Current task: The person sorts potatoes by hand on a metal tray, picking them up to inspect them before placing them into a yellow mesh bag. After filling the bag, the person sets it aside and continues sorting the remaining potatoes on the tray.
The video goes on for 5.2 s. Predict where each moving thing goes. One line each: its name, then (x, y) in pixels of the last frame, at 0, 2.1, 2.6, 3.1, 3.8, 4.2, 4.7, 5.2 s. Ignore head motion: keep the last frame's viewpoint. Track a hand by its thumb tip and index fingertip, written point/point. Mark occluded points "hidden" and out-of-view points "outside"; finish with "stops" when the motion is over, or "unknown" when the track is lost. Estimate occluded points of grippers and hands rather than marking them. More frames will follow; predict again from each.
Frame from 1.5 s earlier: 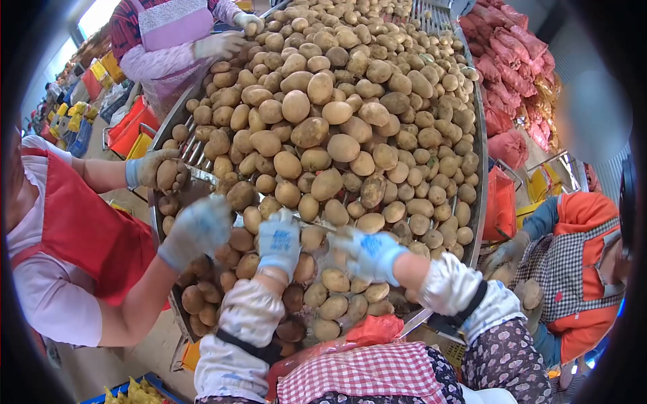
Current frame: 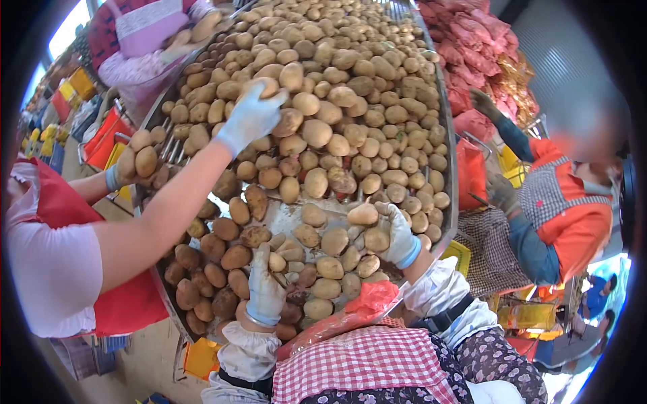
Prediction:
handful of small potatoes: hidden hidden (434, 256) (437, 227) (458, 131) hidden hidden hidden
left hand: (261, 246)/(284, 239) (213, 344)/(209, 343) (317, 263)/(320, 236) (326, 255)/(313, 236) (320, 247)/(309, 223) (378, 239)/(367, 204) (289, 269)/(266, 242) (283, 335)/(264, 310)
right hand: (375, 206)/(350, 213) (439, 295)/(434, 303) (442, 236)/(423, 241) (444, 214)/(427, 207) (483, 128)/(465, 126) (414, 205)/(403, 209) (424, 207)/(407, 201) (358, 282)/(354, 262)

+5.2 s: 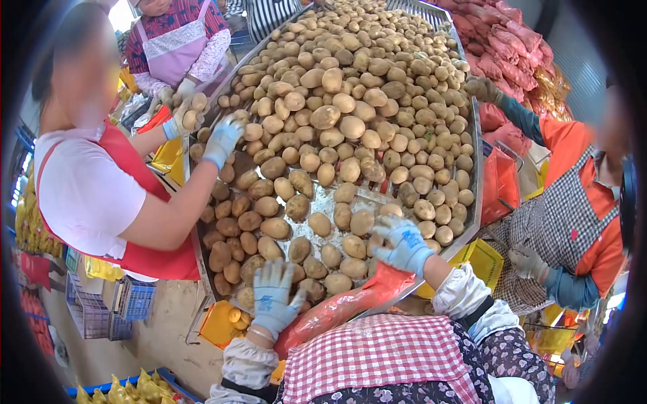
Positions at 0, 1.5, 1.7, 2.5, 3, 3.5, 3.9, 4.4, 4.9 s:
large pale potato: hidden hidden hidden (387, 189) (385, 240) (425, 225) (429, 222) (479, 229) hidden
left hand: (303, 293)/(290, 265) (295, 266)/(294, 250) (285, 214)/(279, 198) (358, 219)/(341, 182) (354, 208)/(371, 213) (308, 245)/(294, 224) (425, 229)/(415, 203) (356, 229)/(336, 198) (343, 256)/(330, 228)
right hand: (378, 249)/(377, 232) (340, 192)/(340, 182) (348, 130)/(353, 113) (410, 178)/(384, 176) (408, 228)/(380, 225) (440, 213)/(416, 213) (442, 209)/(417, 212) (485, 213)/(474, 212) (472, 208)/(476, 191)

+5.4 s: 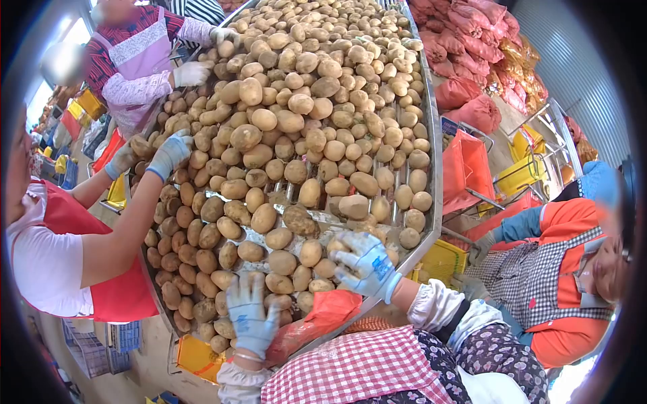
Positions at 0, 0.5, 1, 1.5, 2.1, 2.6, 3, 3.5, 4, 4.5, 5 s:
large muddy potato: hidden hidden hidden (381, 208) (391, 262) (309, 232) (369, 231) (316, 232) (279, 246) (315, 263) (313, 264)
left hand: (271, 303)/(253, 278) (253, 302)/(231, 278) (268, 273)/(247, 247) (310, 231)/(305, 214) (300, 233)/(292, 217) (334, 238)/(311, 201) (282, 244)/(267, 215) (321, 249)/(302, 218) (290, 264)/(252, 224) (325, 279)/(288, 235) (297, 259)/(302, 237)
right hand: (344, 265)/(341, 238) (344, 213)/(350, 195) (334, 219)/(347, 197) (400, 192)/(381, 198) (411, 242)/(400, 247) (451, 148)/(424, 149) (385, 209)/(355, 213) (325, 246)/(324, 215) (319, 270)/(311, 254) (316, 280)/(324, 239) (321, 247)/(313, 247)

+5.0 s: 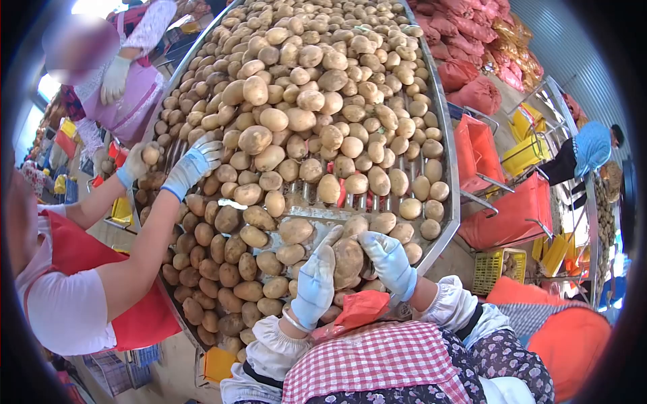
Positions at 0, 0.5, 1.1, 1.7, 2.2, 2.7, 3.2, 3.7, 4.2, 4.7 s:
large muddy potato: (347, 261) (335, 249) (331, 251) (316, 262) (281, 262) (263, 243) stops
left hand: (339, 255)/(337, 232) (304, 246)/(324, 231) (334, 261)/(306, 227) (286, 253)/(287, 241) (221, 309)/(239, 310) (284, 320)/(249, 303) (335, 302)/(315, 271) (344, 335)/(333, 307) (375, 352)/(371, 344) (355, 321)/(349, 319)
right hand: (360, 239)/(350, 241) (348, 247)/(341, 226) (339, 228)/(321, 228) (315, 263)/(306, 239) (305, 252)/(285, 267) (361, 249)/(359, 264) (495, 256)/(505, 241) (366, 316)/(378, 299) (370, 320)/(369, 314) (361, 321)/(366, 305)

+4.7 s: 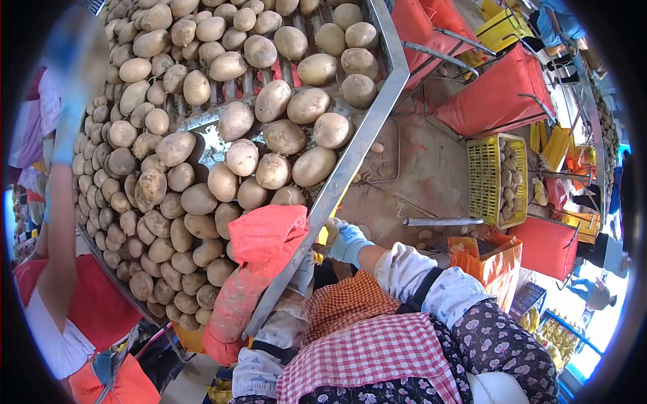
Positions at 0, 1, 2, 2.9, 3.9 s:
yellow mesh bag: hidden hidden (469, 179) (453, 150) (405, 139)
left hand: (312, 248)/(307, 246) (318, 247)/(311, 240) (356, 282)/(366, 264) (487, 195)/(479, 189) (449, 118)/(443, 126)
right hand: (318, 248)/(322, 223) (329, 252)/(329, 225) (574, 176)/(568, 160) (546, 147)/(546, 137) (450, 166)/(449, 148)

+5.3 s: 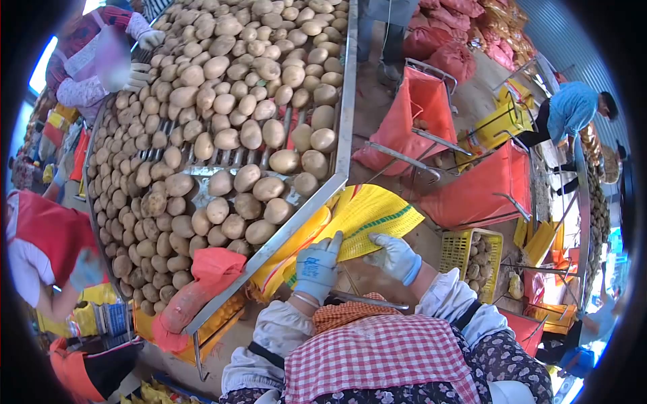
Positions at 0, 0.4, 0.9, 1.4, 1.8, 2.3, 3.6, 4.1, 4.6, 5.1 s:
yellow mesh bag: (364, 220) (366, 217) (368, 208) (391, 231) (391, 228) (400, 209) (387, 202) (394, 202) (388, 220) (389, 236)
left hand: (340, 260)/(339, 234) (362, 260)/(353, 235) (359, 249)/(355, 244) (376, 253)/(379, 251) (364, 215)/(362, 210) (362, 179)/(364, 173) (352, 178)/(356, 171) (358, 222)/(368, 209) (347, 313)/(371, 273) (337, 296)/(349, 265)
right hand: (373, 234)/(367, 231) (372, 222)/(368, 223) (392, 248)/(401, 206) (403, 255)/(396, 246) (419, 243)/(419, 235) (434, 203)/(430, 205) (420, 202)/(422, 203) (422, 235)/(419, 232) (386, 278)/(394, 257) (383, 317)/(391, 274)

